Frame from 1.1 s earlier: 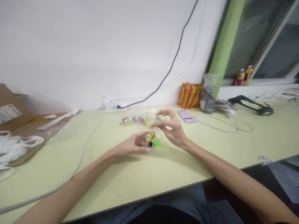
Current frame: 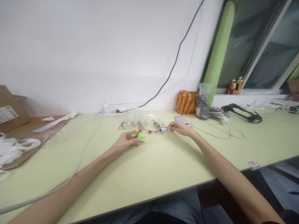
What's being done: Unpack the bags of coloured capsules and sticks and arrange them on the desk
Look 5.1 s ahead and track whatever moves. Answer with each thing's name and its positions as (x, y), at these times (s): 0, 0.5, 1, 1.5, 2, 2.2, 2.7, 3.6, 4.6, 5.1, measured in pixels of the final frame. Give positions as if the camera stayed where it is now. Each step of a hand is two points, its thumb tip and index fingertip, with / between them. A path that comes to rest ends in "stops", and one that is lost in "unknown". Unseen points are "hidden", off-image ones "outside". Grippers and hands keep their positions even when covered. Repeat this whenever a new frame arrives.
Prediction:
clear plastic bag of coloured sticks: (139, 133) (143, 144) (145, 147) (134, 129) (144, 150) (142, 151) (139, 162) (138, 141) (144, 156) (142, 150)
black capsule stick: (137, 134) (139, 140) (141, 149) (134, 133) hidden hidden hidden hidden hidden hidden
white capsule stick: (163, 129) (163, 114) (148, 138) (147, 140) (147, 143) (146, 144) (148, 154) (141, 137) (148, 150) hidden
blue capsule stick: (160, 131) (160, 131) (160, 130) (161, 130) (160, 120) (154, 126) (151, 133) (134, 138) (139, 146) (134, 149)
red capsule stick: (149, 132) (149, 132) (149, 132) (149, 132) (149, 132) (149, 132) (149, 132) (151, 132) (147, 138) (143, 137)
left hand: (142, 138)/(142, 133) (145, 146)/(146, 139) (147, 155)/(150, 141) (141, 137)/(138, 125) (145, 151)/(148, 138) (146, 154)/(150, 138) (147, 162)/(153, 144) (143, 140)/(141, 125) (147, 152)/(146, 127) (144, 142)/(143, 125)
right hand: (169, 129)/(169, 132) (170, 115)/(167, 118) (157, 128)/(149, 124) (166, 130)/(163, 130) (167, 117)/(168, 117) (158, 124)/(159, 125) (156, 126)/(154, 126) (155, 133)/(153, 131) (151, 132)/(153, 132) (150, 136)/(152, 136)

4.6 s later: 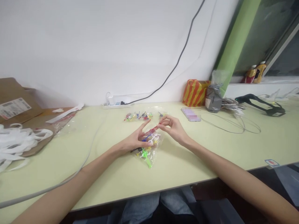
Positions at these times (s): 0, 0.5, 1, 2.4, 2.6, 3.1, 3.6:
clear plastic bag of coloured sticks: (149, 149) (147, 143) (146, 137) (146, 137) (146, 135) (150, 135) (151, 140)
red capsule stick: (152, 131) (148, 130) (146, 129) (144, 130) (144, 130) (149, 131) (149, 134)
left hand: (153, 145)/(151, 119) (150, 135)/(148, 118) (145, 127)/(146, 125) (141, 120)/(139, 123) (139, 120)/(138, 119) (142, 119)/(144, 121) (149, 125)/(146, 124)
right hand: (157, 125)/(158, 125) (156, 129)/(157, 129) (162, 119)/(161, 117) (151, 120)/(153, 123) (152, 120)/(154, 121) (158, 121)/(156, 124) (151, 123)/(153, 126)

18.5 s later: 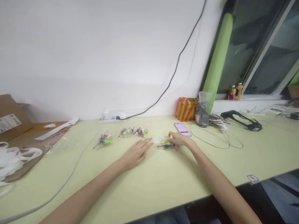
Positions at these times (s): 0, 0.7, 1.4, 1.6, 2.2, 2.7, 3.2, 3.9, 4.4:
clear plastic bag: (167, 144) (158, 145) (173, 121) (164, 124) (138, 141) (140, 145) (141, 137) (139, 144) (137, 143)
bunch of coloured capsule sticks: (167, 145) (158, 148) (149, 145) stops
left hand: (144, 152)/(155, 144) (138, 155)/(154, 145) (137, 158)/(146, 149) (143, 155)/(150, 145) (140, 145)/(143, 133) (149, 152)/(152, 141) (140, 142)/(143, 138) (134, 138)/(137, 141) (128, 135)/(130, 139)
right hand: (167, 139)/(169, 137) (162, 139)/(160, 130) (185, 118)/(188, 113) (181, 121)/(184, 118) (150, 140)/(150, 133) (149, 140)/(152, 145) (150, 141)/(152, 143) (145, 150)/(144, 134) (148, 147)/(145, 133)

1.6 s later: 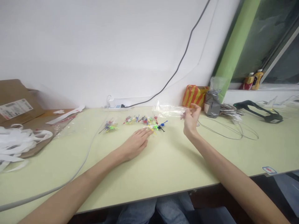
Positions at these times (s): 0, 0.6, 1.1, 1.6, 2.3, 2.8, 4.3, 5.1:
clear plastic bag: (169, 111) (142, 127) (144, 130) (145, 122) (143, 130) (141, 130) hidden hidden
bunch of coloured capsule sticks: (157, 126) (157, 126) (157, 126) (157, 126) (157, 126) (157, 126) (153, 127) (150, 128)
left hand: (147, 141)/(154, 132) (144, 130)/(147, 119) (153, 138)/(156, 127) (144, 128)/(147, 124) (138, 123)/(141, 127) (131, 120)/(133, 125) (144, 135)/(146, 125) (149, 145)/(152, 138)
right hand: (188, 108)/(192, 105) (154, 126)/(154, 120) (154, 125)/(156, 131) (154, 126)/(157, 129) (149, 136)/(148, 120) (152, 134)/(149, 119) (157, 124)/(156, 116) (147, 132)/(146, 123)

